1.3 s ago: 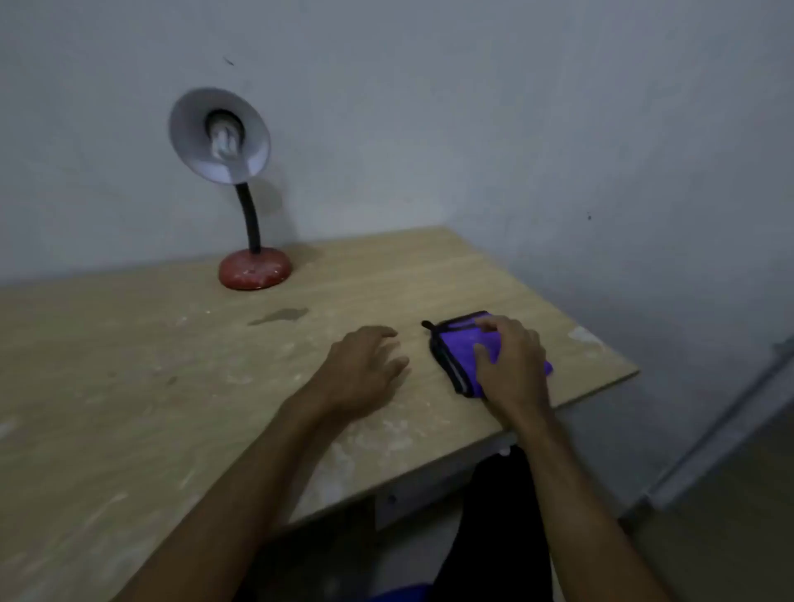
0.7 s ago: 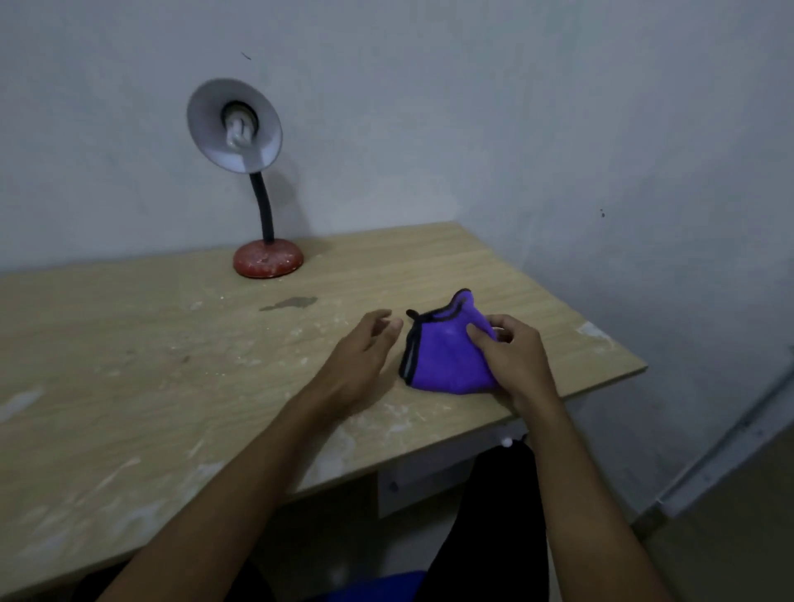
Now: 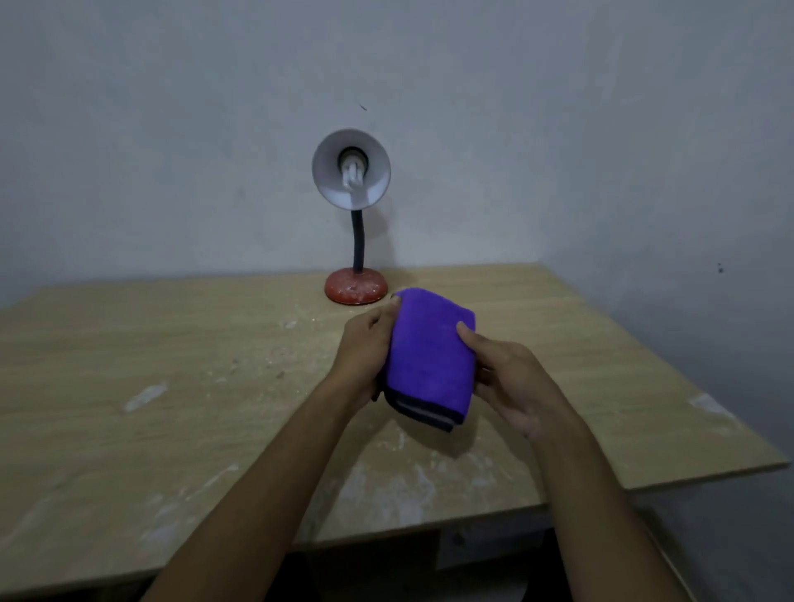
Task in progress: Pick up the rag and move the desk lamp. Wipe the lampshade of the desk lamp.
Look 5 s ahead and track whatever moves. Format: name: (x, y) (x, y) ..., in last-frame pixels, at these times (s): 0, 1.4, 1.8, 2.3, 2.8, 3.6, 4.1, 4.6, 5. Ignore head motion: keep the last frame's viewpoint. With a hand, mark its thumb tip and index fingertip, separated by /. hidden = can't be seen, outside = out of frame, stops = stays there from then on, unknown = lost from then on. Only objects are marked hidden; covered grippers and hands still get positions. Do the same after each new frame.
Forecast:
purple rag with black trim: (429, 355) (405, 304) (410, 323) (409, 343) (394, 320) (395, 258) (378, 249) (359, 231) (356, 203)
red desk lamp: (354, 192) (356, 200) (358, 211) (356, 218) (347, 196) (339, 181) (310, 190) stops
left hand: (400, 297)/(416, 311) (366, 293)/(348, 265) (369, 313)/(350, 281) (371, 319)/(329, 280) (393, 179)/(287, 148) (364, 183)/(283, 133) (306, 213)/(250, 166) (300, 214)/(249, 172) (294, 201)/(249, 169)
right hand: (458, 329)/(443, 335) (372, 290)/(372, 277) (376, 311)/(380, 292) (372, 326)/(390, 300) (359, 325)/(387, 304) (409, 218)/(394, 229) (380, 202)/(378, 215) (364, 197)/(365, 189) (361, 171)/(380, 150)

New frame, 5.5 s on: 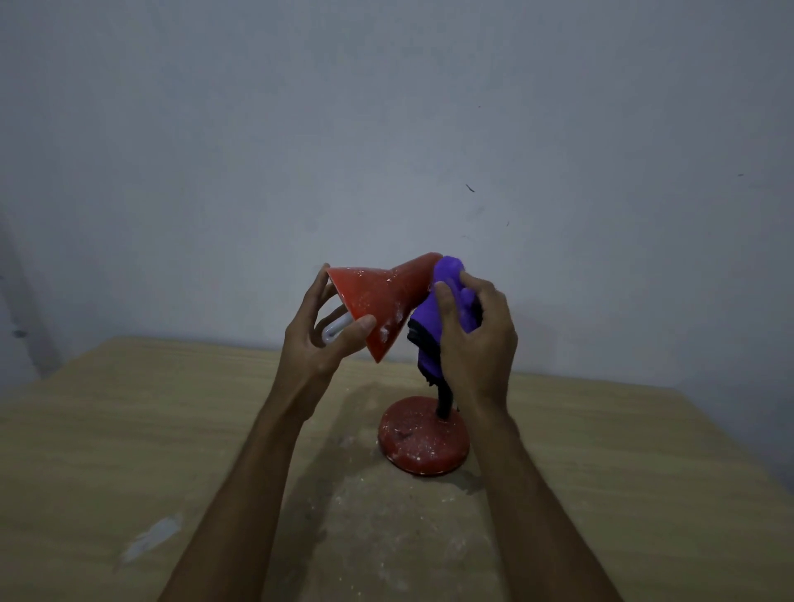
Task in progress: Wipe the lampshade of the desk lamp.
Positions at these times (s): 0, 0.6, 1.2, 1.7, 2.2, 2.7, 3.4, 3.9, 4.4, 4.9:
purple rag with black trim: (432, 318) (430, 320) (433, 319) (397, 375) (407, 357) (408, 369) (383, 387) (395, 367) (393, 368) (421, 357)
left hand: (372, 320)/(331, 264) (364, 319)/(321, 263) (371, 320)/(329, 261) (370, 317)/(327, 262) (365, 314)/(326, 264) (366, 314)/(328, 264) (362, 310)/(327, 267) (367, 312)/(323, 271) (353, 302)/(325, 270) (354, 312)/(329, 280)
right hand: (441, 288)/(455, 275) (440, 285)/(451, 272) (453, 289)/(466, 267) (407, 335)/(409, 318) (422, 323)/(427, 301) (422, 332)/(433, 309) (402, 350)/(408, 326) (412, 326)/(420, 304) (404, 328)/(414, 304) (438, 312)/(445, 287)

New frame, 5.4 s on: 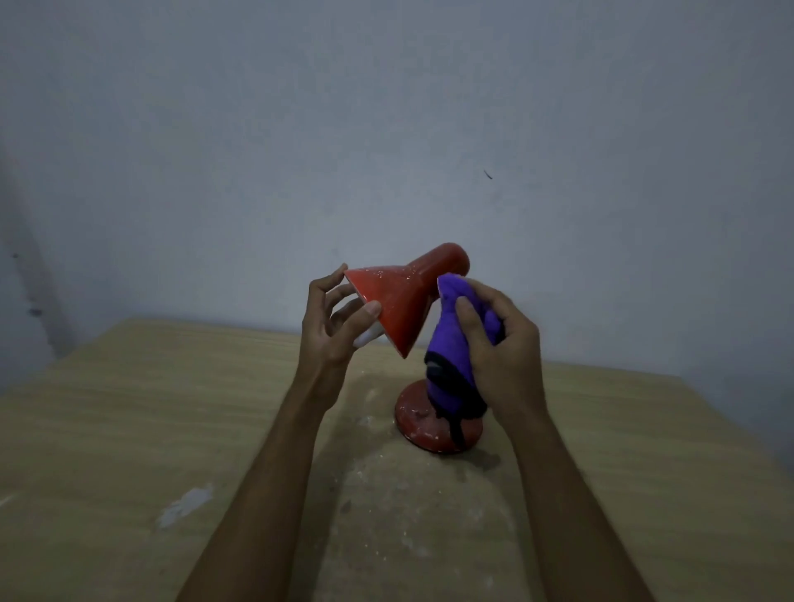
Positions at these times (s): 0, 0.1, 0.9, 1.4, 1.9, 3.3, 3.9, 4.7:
purple rag with black trim: (452, 348) (428, 347) (426, 314) (456, 347) (463, 351) (505, 342) (599, 396) (625, 486)
red desk lamp: (404, 297) (398, 291) (394, 294) (405, 299) (408, 304) (442, 332) (502, 324) (572, 341)
left hand: (376, 305)/(349, 273) (378, 304)/(351, 272) (378, 300)/(351, 278) (361, 288)/(350, 280) (373, 296)/(354, 285) (449, 349)/(400, 312) (546, 335)/(452, 315) (615, 355)/(502, 339)
right hand: (461, 300)/(463, 277) (432, 304)/(439, 276) (425, 267)/(426, 249) (464, 286)/(454, 267) (458, 283)/(449, 266) (471, 278)/(450, 273) (610, 319)/(589, 297) (648, 426)/(660, 417)

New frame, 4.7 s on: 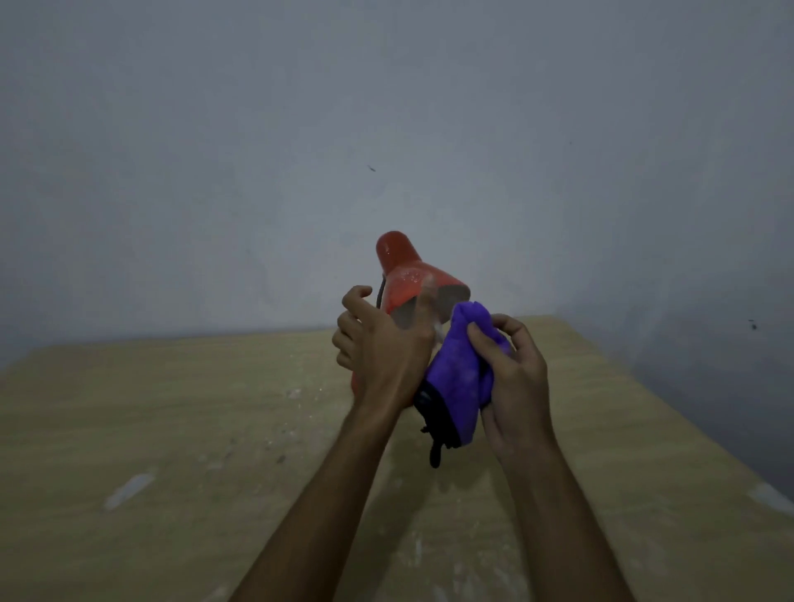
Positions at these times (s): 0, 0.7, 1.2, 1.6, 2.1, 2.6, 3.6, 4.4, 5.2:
purple rag with black trim: (459, 372) (358, 402) (351, 414) (341, 387) (375, 336) (407, 255) (395, 267) (358, 306) (382, 304)
red desk lamp: (414, 281) (412, 287) (412, 287) (412, 287) (417, 277) (431, 276) (425, 276) (421, 276) (420, 298)
left hand: (437, 283)/(375, 291) (347, 350)/(342, 339) (347, 340)/(329, 347) (336, 339)/(347, 348) (360, 284)/(371, 288) (420, 214)/(421, 187) (435, 212)/(439, 210) (391, 254)/(399, 245) (440, 257)/(440, 255)
right hand: (468, 329)/(476, 322) (406, 346)/(386, 351) (373, 366)/(380, 357) (363, 418)/(335, 379) (406, 294)/(468, 278) (408, 296)/(475, 271) (431, 288)/(467, 276) (469, 289)/(451, 287) (466, 290)/(446, 287)

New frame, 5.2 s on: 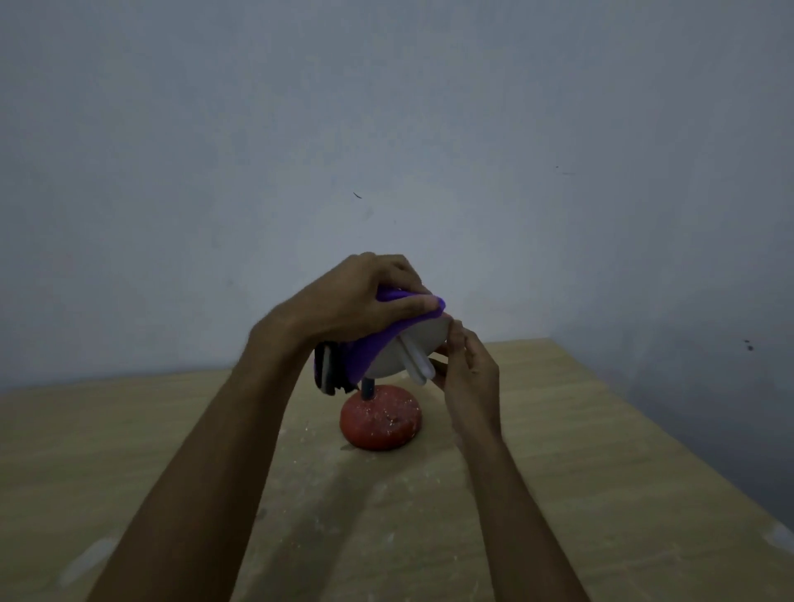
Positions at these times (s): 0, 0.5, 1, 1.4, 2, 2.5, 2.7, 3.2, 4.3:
purple rag with black trim: (368, 346) (365, 406) (384, 408) (396, 393) (392, 376) (372, 367) (395, 371) (388, 367) (366, 332)
red desk lamp: (409, 336) (409, 322) (406, 322) (404, 317) (405, 318) (404, 317) (412, 316) (406, 316) (399, 313)
left hand: (428, 297)/(429, 292) (369, 352)/(375, 338) (365, 349)/(366, 337) (370, 342)/(368, 330) (361, 324)/(360, 310) (348, 321)/(342, 299) (383, 326)/(379, 302) (366, 325)/(358, 300) (353, 303)/(352, 275)
right hand: (457, 327)/(437, 323) (468, 316)/(452, 321) (419, 317)/(442, 313) (428, 309)/(442, 311) (436, 311)/(452, 307) (433, 308)/(447, 305) (438, 304)/(452, 304) (434, 307)/(451, 299) (427, 303)/(445, 298)

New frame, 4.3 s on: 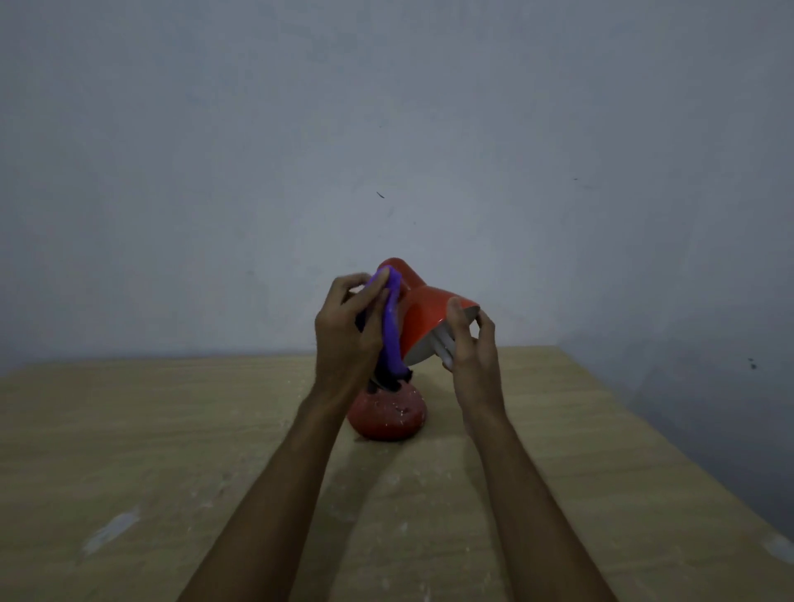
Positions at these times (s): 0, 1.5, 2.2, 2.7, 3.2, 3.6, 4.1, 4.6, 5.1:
purple rag with black trim: (391, 326) (388, 327) (398, 346) (386, 325) (410, 397) (397, 340) (424, 400) (435, 386) (425, 378)
left hand: (380, 298)/(380, 270) (370, 284)/(365, 277) (392, 302)/(386, 289) (365, 278)/(359, 270) (410, 347)/(407, 335) (372, 291)/(364, 284) (407, 344)/(407, 338) (404, 336)/(401, 324) (394, 325)/(390, 312)
right hand: (455, 301)/(467, 298) (462, 311)/(458, 303) (465, 303)/(462, 301) (466, 294)/(459, 294) (474, 294)/(463, 295) (472, 298)/(462, 296) (474, 300)/(465, 301) (475, 298)/(463, 300) (463, 297)/(456, 300)

